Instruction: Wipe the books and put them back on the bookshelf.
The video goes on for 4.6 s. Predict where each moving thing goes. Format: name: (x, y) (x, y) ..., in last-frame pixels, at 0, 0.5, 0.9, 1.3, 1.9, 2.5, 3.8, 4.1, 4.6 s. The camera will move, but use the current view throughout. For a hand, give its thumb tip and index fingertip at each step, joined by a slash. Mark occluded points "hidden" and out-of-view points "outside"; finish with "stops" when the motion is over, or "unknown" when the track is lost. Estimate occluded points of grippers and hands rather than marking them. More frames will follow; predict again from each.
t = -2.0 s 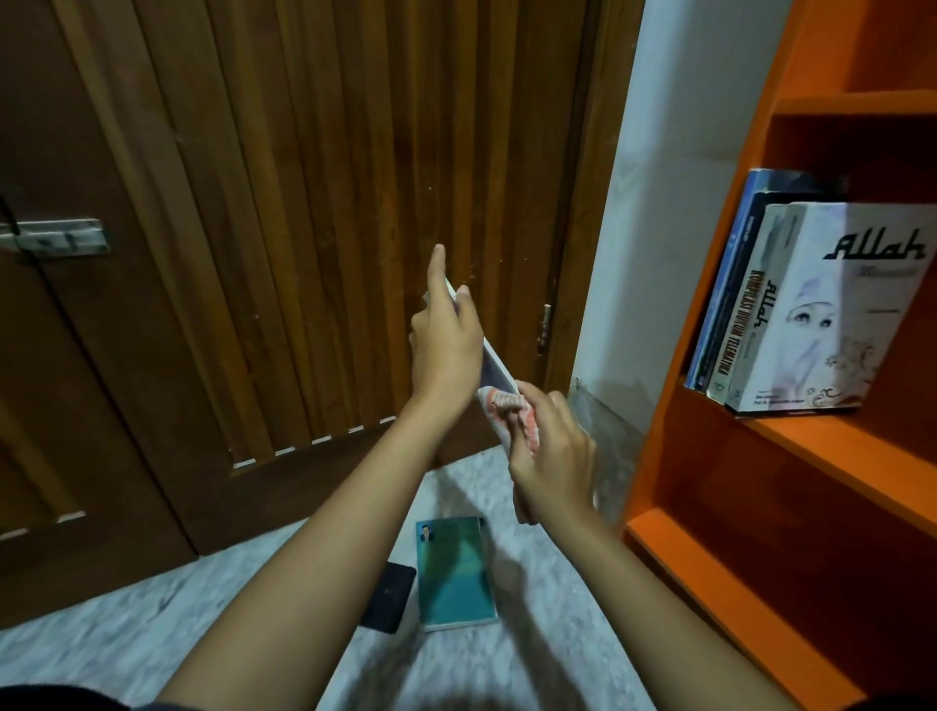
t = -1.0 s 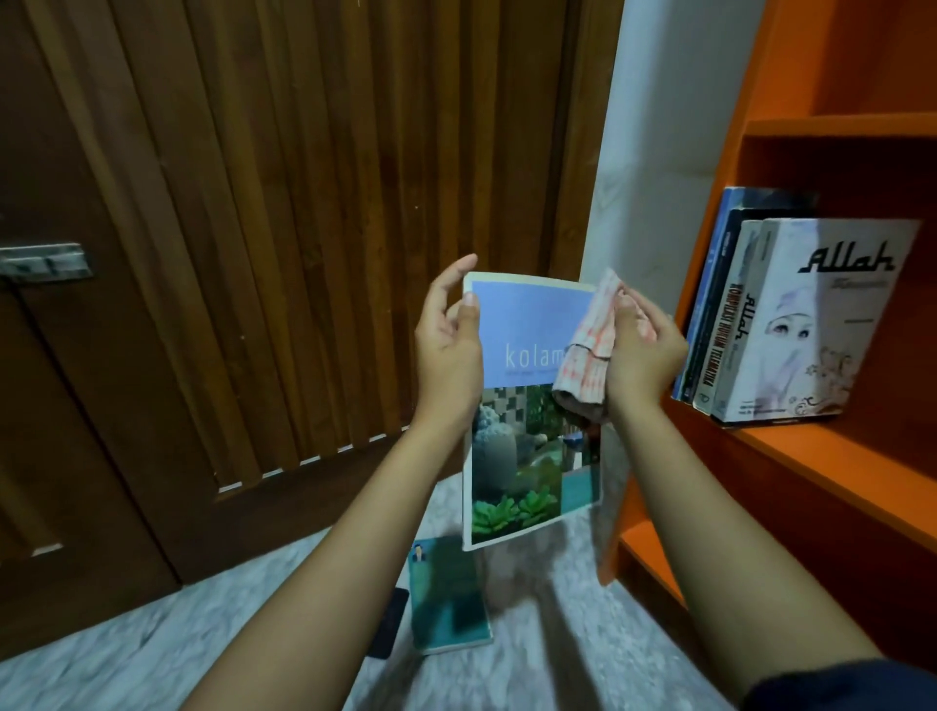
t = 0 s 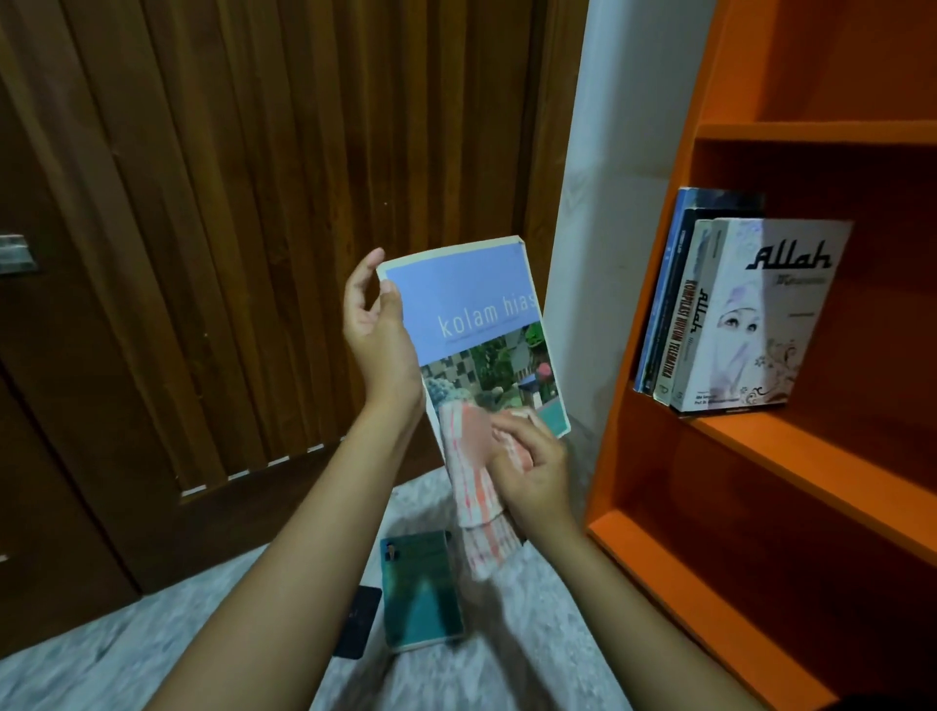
lavender 'kolam hias' book: (476, 352) (649, 337) (779, 323) (774, 311) (772, 318) stops
teal 'Arbitrase Online' book: (422, 589) (422, 589) hidden hidden hidden hidden (416, 577) (418, 572) (438, 476)
white and orange striped cloth: (477, 481) (703, 392) (794, 370) (790, 344) (793, 372) (759, 303) (460, 627) (461, 632) (466, 477)
left hand: (389, 281)/(385, 254) (587, 229)/(586, 200) (753, 255)/(737, 196) (750, 278)/(718, 214) (745, 286)/(728, 215) (652, 259)/(640, 219) (394, 595)/(381, 590) (401, 584)/(398, 559) (420, 480)/(415, 455)
right hand: (480, 432)/(471, 415) (695, 334)/(715, 287) (820, 330)/(863, 292) (819, 311)/(855, 286) (821, 336)/(848, 310) (780, 247)/(783, 230) (456, 592)/(455, 590) (455, 594)/(455, 594) (467, 440)/(466, 424)

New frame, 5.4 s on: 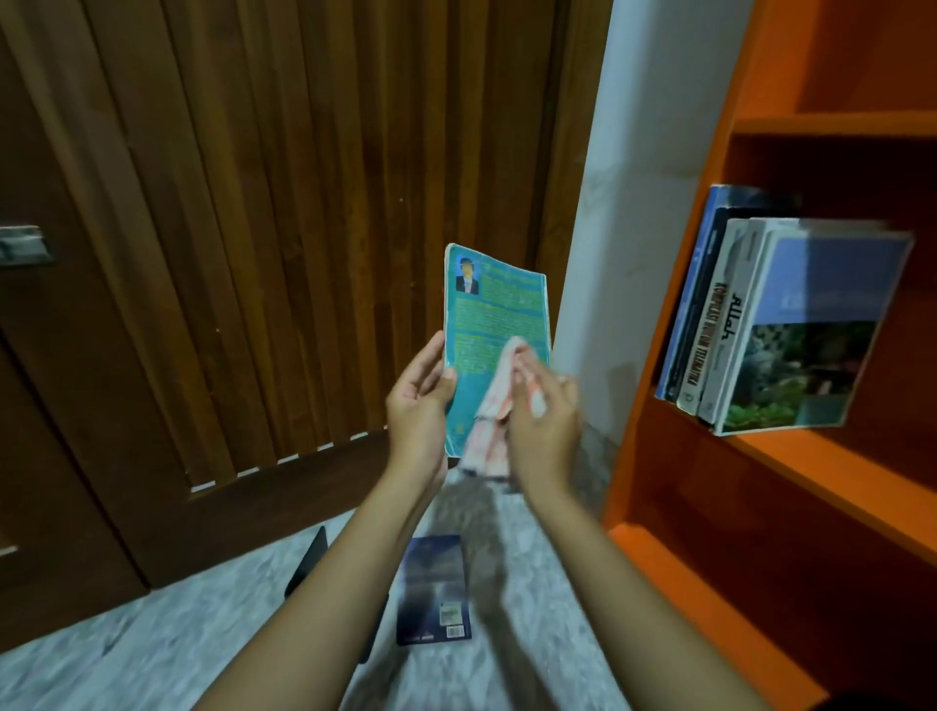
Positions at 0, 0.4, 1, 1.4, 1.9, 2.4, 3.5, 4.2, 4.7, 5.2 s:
teal 'Arbitrase Online' book: (493, 344) (491, 329) (508, 355) (506, 377) (472, 368) (467, 434) (468, 395) (824, 352) (810, 347) (805, 351)
white and orange striped cloth: (498, 413) (536, 421) (545, 426) (534, 446) (492, 455) (509, 447) (517, 510) (864, 401) (824, 386) (817, 394)
left hand: (453, 373)/(446, 334) (434, 352)/(427, 310) (445, 369)/(445, 335) (501, 332)/(491, 291) (468, 336)/(452, 310) (406, 340)/(399, 315) (386, 320)/(377, 297) (809, 279)/(780, 220) (792, 312)/(779, 236) (796, 311)/(780, 237)
right hand: (519, 380)/(518, 354) (558, 389)/(562, 364) (554, 382)/(583, 350) (537, 422)/(561, 380) (499, 462)/(506, 399) (529, 395)/(529, 365) (528, 477)/(517, 453) (898, 348)/(910, 315) (862, 351)/(872, 323) (856, 364)/(865, 337)

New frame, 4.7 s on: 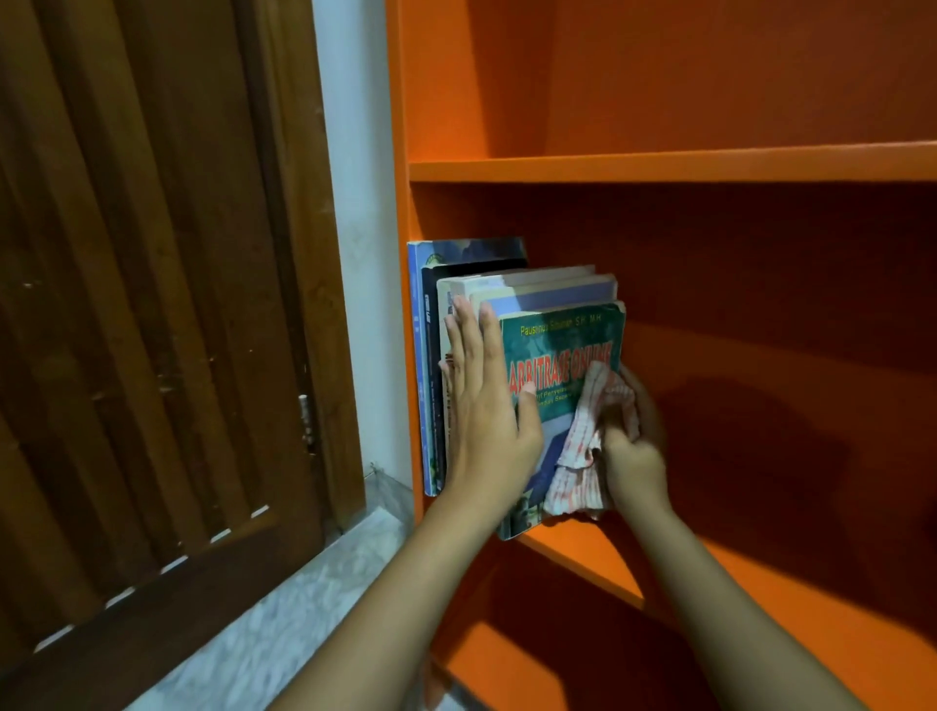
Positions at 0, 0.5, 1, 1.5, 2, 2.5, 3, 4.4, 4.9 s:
blue 'Sang Pemimpi' book: outside outside outside outside outside outside outside outside (85, 603)
white and orange striped cloth: (583, 447) (579, 457) (611, 454) (347, 546) outside outside outside (32, 575) (147, 640)
left hand: (523, 381)/(481, 300) (527, 379)/(485, 300) (520, 384)/(484, 294) (261, 506)/(247, 451) outside outside outside outside outside
right hand: (605, 403)/(607, 369) (603, 418)/(606, 384) (632, 393)/(633, 368) (340, 466)/(334, 448) outside outside outside outside/(7, 386) (165, 491)/(142, 447)

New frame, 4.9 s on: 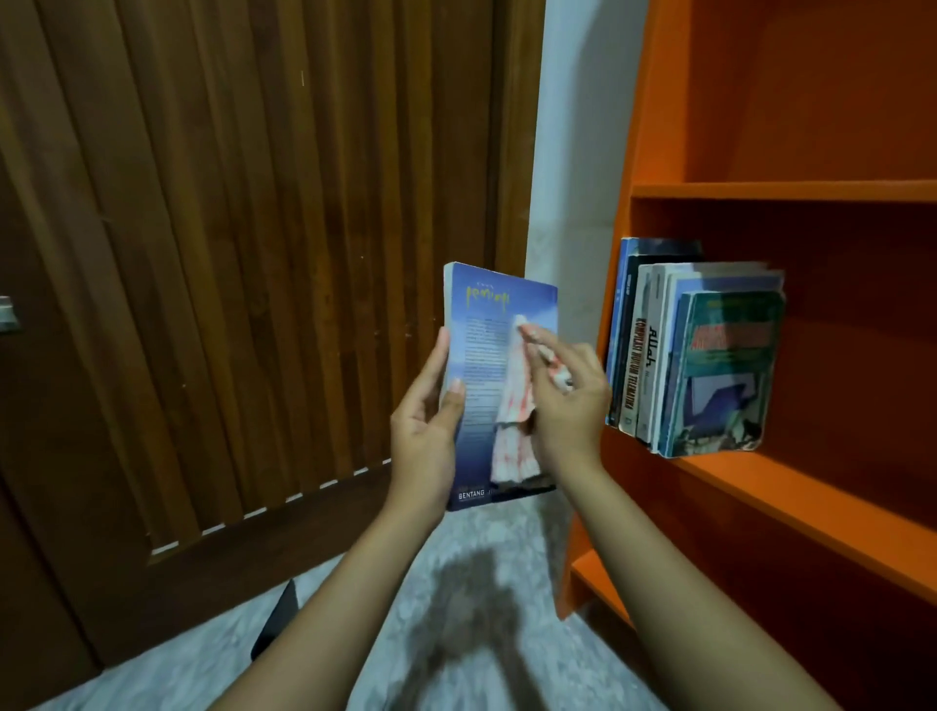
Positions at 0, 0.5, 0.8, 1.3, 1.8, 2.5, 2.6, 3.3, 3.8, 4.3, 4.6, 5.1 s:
blue 'Sang Pemimpi' book: (490, 388) (480, 389) (458, 395) (489, 409) (486, 404) (456, 458) (458, 470) (451, 464) (442, 432) (568, 418) (707, 380) (723, 382)
white and orange striped cloth: (518, 408) (504, 469) (491, 519) (536, 504) (515, 510) (510, 482) (497, 468) (484, 483) (474, 558) (635, 486) (763, 441) (755, 436)
left hand: (466, 381)/(453, 330) (448, 387)/(423, 341) (420, 396)/(399, 354) (442, 401)/(426, 362) (495, 367)/(459, 329) (401, 383)/(397, 358) (405, 381)/(403, 356) (395, 372)/(404, 357) (362, 375)/(367, 362) (512, 325)/(521, 308) (671, 287)/(672, 264) (724, 308)/(695, 272)
right hand: (527, 346)/(533, 319) (519, 415)/(525, 385) (492, 466)/(496, 438) (530, 446)/(542, 417) (514, 460)/(525, 418) (529, 414)/(536, 391) (510, 398)/(513, 379) (484, 413)/(484, 395) (473, 488)/(464, 470) (620, 411)/(624, 377) (768, 371)/(774, 340) (757, 387)/(778, 358)

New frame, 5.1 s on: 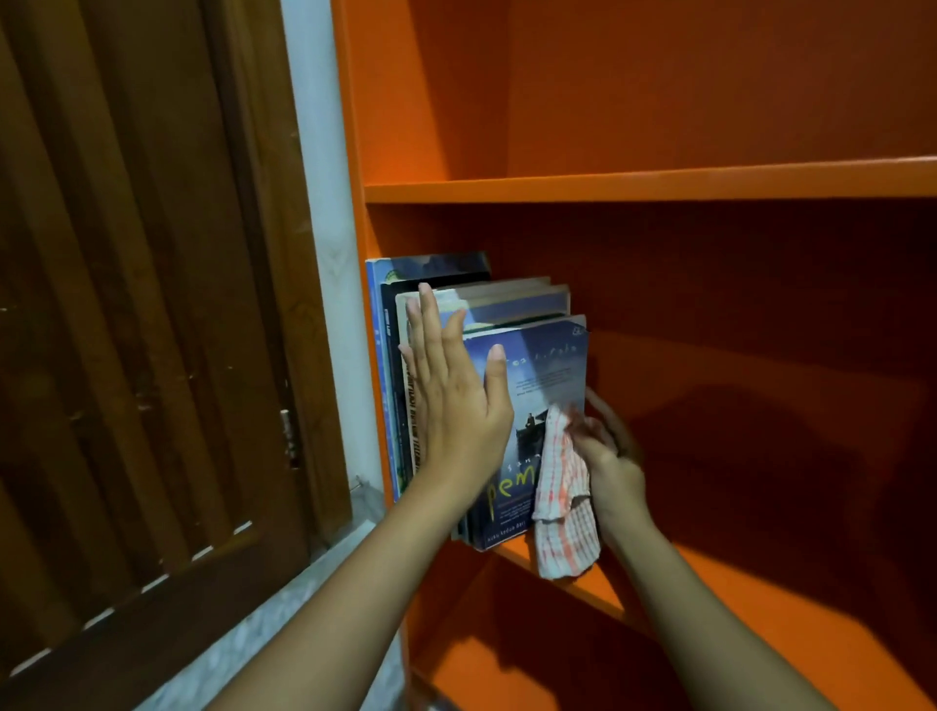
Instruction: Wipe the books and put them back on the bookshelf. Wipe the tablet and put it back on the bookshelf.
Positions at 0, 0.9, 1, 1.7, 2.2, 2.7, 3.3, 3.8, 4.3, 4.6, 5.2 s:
blue 'Sang Pemimpi' book: (527, 425) (511, 456) (508, 458) (164, 662) stops
white and orange striped cloth: (564, 495) (592, 491) (601, 479) (219, 588) outside outside (208, 664) (223, 708) outside outside outside
left hand: (496, 347)/(460, 301) (487, 370)/(460, 311) (483, 370)/(457, 308) (57, 555)/(63, 511) outside outside outside outside/(5, 562) outside outside outside
right hand: (559, 430)/(575, 393) (605, 425)/(604, 407) (615, 410)/(613, 394) (235, 490)/(219, 494) outside outside (175, 598)/(172, 596) (194, 636)/(183, 631) outside (150, 657)/(133, 656) (86, 665)/(90, 661)

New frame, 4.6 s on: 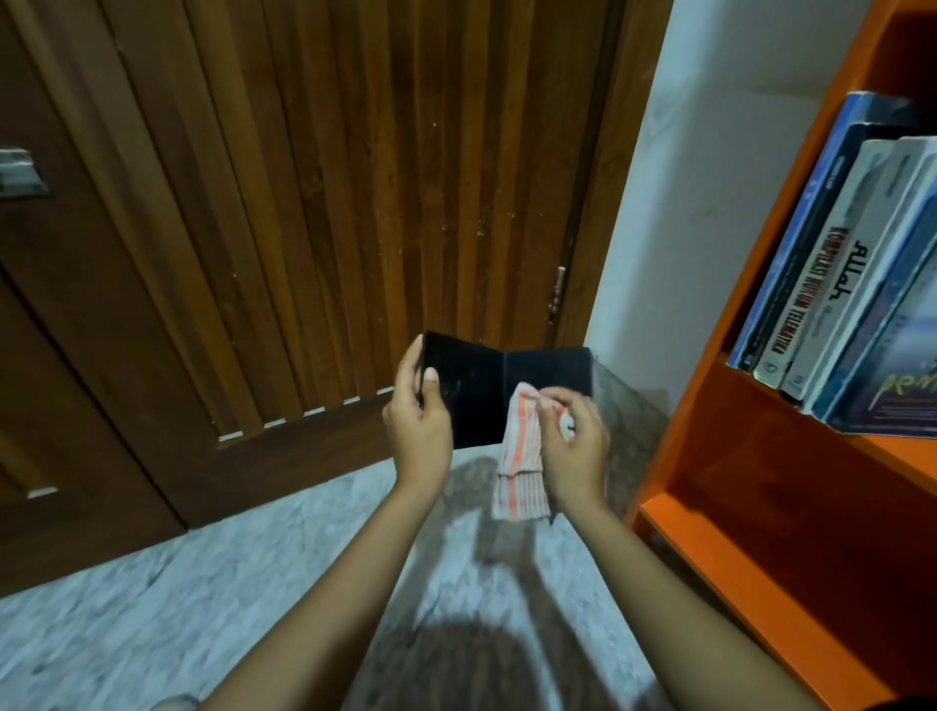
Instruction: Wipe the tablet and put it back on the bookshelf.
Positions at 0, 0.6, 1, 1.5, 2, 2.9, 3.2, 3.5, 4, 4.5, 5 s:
white and orange striped cloth: (523, 454) (512, 434) (512, 427) (539, 386) (551, 354) (498, 323) (506, 335) (508, 363) (481, 420) (478, 479) (565, 430)
black L-shaped bookend (tablet): (495, 388) (534, 367) (540, 359) (540, 353) (547, 348) (583, 378) (574, 373) (560, 363) (527, 379) (554, 410) (483, 379)
left hand: (431, 370)/(420, 336) (443, 351)/(428, 314) (450, 342)/(433, 301) (473, 331)/(466, 281) (484, 316)/(473, 263) (457, 298)/(461, 247) (439, 304)/(447, 256) (429, 321)/(439, 277) (404, 352)/(410, 312) (441, 315)/(425, 288) (430, 356)/(431, 298)
right hand: (545, 403)/(538, 397) (524, 389)/(519, 388) (533, 383)/(531, 362) (552, 355)/(559, 327) (565, 315)/(572, 290) (479, 305)/(481, 267) (460, 331)/(452, 290) (467, 371)/(446, 330) (443, 453)/(440, 407) (470, 404)/(472, 373) (556, 332)/(553, 316)

